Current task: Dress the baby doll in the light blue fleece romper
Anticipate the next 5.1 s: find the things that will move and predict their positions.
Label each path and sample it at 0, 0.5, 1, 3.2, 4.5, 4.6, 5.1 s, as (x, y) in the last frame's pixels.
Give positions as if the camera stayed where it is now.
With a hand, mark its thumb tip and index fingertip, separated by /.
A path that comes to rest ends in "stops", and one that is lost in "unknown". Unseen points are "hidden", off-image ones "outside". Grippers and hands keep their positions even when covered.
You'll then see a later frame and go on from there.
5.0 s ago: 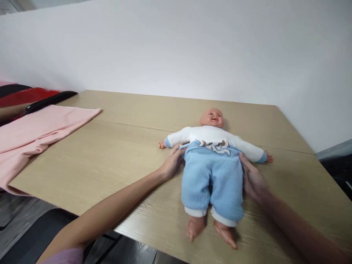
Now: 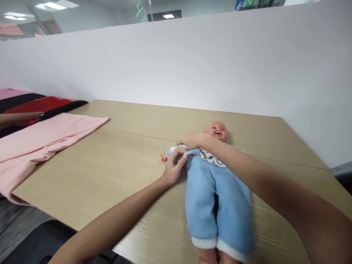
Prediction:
light blue fleece romper: (217, 192) (215, 191) (215, 194) (212, 185) (218, 184) stops
baby doll in white top with blue cuffs: (216, 179) (216, 177) (215, 179) (213, 172) (218, 172) stops
left hand: (187, 153)/(188, 157) (187, 160)/(189, 159) (180, 155)/(182, 153) (205, 136)/(203, 135) (195, 162)/(198, 156) (195, 163)/(198, 155) (195, 159)/(192, 155)
right hand: (184, 152)/(179, 150) (198, 139)/(187, 133) (191, 145)/(191, 145) (206, 136)/(213, 141) (217, 143)/(218, 147) (217, 143)/(217, 146) (216, 144)/(215, 144)

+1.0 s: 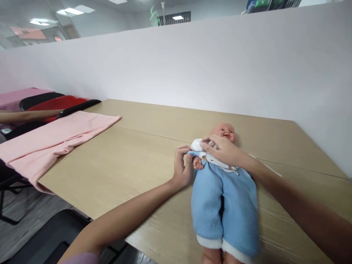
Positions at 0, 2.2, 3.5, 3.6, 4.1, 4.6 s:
light blue fleece romper: (224, 195) (220, 186) (226, 185) stops
baby doll in white top with blue cuffs: (224, 180) (221, 173) (226, 173) stops
left hand: (189, 155)/(192, 153) (214, 137)/(211, 136) (203, 163)/(207, 156) (204, 163)/(207, 156) (203, 160)/(200, 156) (199, 154)/(200, 154)
right hand: (200, 145)/(200, 145) (215, 137)/(222, 143) (226, 145)/(226, 148) (226, 145)/(225, 148) (225, 145)/(223, 146) (229, 146)/(231, 148)

